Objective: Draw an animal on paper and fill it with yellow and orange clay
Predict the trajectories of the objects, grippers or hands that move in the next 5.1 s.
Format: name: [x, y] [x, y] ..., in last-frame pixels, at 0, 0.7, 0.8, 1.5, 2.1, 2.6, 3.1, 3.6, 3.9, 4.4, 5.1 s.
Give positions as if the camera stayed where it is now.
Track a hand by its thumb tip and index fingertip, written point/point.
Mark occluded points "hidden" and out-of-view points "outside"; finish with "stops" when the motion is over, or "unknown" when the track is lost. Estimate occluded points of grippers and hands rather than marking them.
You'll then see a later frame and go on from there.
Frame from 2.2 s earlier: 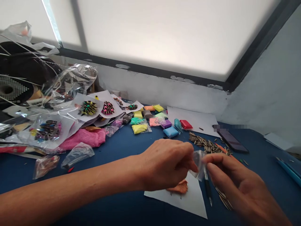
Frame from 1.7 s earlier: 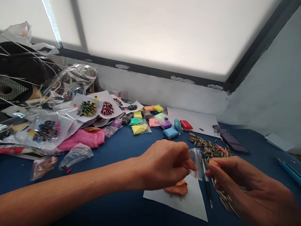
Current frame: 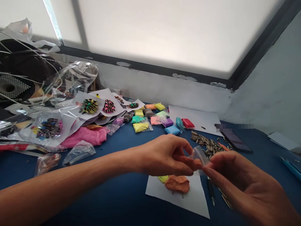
small clear plastic bag of orange clay: [198, 159] [193, 159] [196, 159] [165, 137] [157, 135] stops
left hand: [201, 175]/[194, 167] [209, 175]/[200, 173] [205, 181]/[198, 179] [167, 135]/[167, 136] [174, 203]/[178, 161] [173, 202]/[176, 163] [174, 199]/[176, 163] [174, 200]/[177, 163] [174, 203]/[177, 163] [175, 202]/[178, 163] [175, 202]/[174, 160]
right hand: [204, 168]/[207, 163] [202, 169]/[203, 187] [202, 167]/[204, 190] [198, 170]/[196, 173] [196, 170]/[188, 170] [205, 191]/[190, 179] [202, 199]/[184, 179] [201, 202]/[182, 177] [201, 199]/[181, 173] [199, 196]/[178, 175] [191, 188]/[173, 168]

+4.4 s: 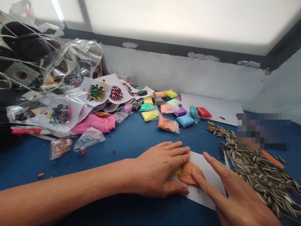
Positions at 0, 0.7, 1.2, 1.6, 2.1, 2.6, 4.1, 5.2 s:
left hand: [190, 198]/[193, 156] [191, 198]/[189, 153] stops
right hand: [219, 195]/[194, 170] [208, 184]/[188, 162] [211, 178]/[188, 162] [207, 179]/[187, 160] [217, 179]/[193, 160] [222, 181]/[195, 162] [212, 185]/[197, 162] [200, 184]/[187, 161]

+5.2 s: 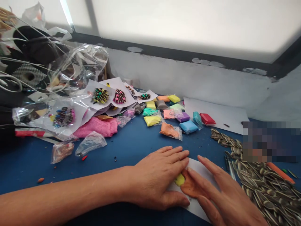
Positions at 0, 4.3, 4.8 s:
left hand: [192, 210]/[192, 161] [192, 212]/[191, 162] [195, 212]/[195, 167]

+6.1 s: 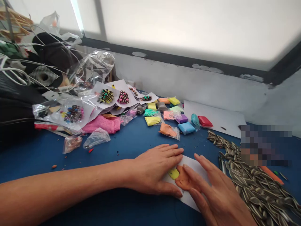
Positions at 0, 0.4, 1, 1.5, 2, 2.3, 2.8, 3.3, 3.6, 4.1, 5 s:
left hand: [184, 203]/[185, 159] [185, 205]/[185, 161] [183, 202]/[185, 161] [183, 205]/[183, 161] [182, 202]/[184, 162] [181, 201]/[183, 162] [178, 203]/[186, 164] [177, 200]/[184, 161] stops
right hand: [191, 188]/[183, 167] [185, 186]/[179, 167] [189, 185]/[181, 165] [197, 193]/[187, 173] [189, 194]/[181, 174] [190, 198]/[182, 174] [195, 202]/[191, 201] [185, 211]/[175, 190] [182, 207]/[174, 186] [181, 206]/[173, 184] [185, 203]/[175, 182]

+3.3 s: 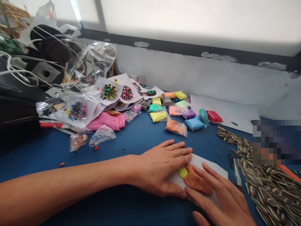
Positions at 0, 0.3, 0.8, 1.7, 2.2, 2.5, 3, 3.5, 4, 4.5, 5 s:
right hand: [195, 210]/[184, 189] [192, 206]/[183, 185] [191, 204]/[182, 183] [195, 202]/[184, 181] [195, 201]/[182, 181] [194, 200]/[185, 180] [200, 202]/[187, 179] [202, 209]/[189, 185] [205, 206]/[191, 181] [207, 203]/[198, 177] [213, 206]/[203, 180]

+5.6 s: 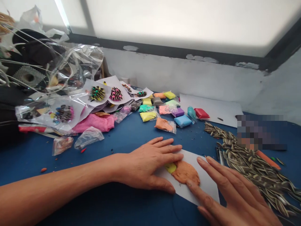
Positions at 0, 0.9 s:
right hand: [203, 201]/[189, 181] [204, 207]/[189, 184]

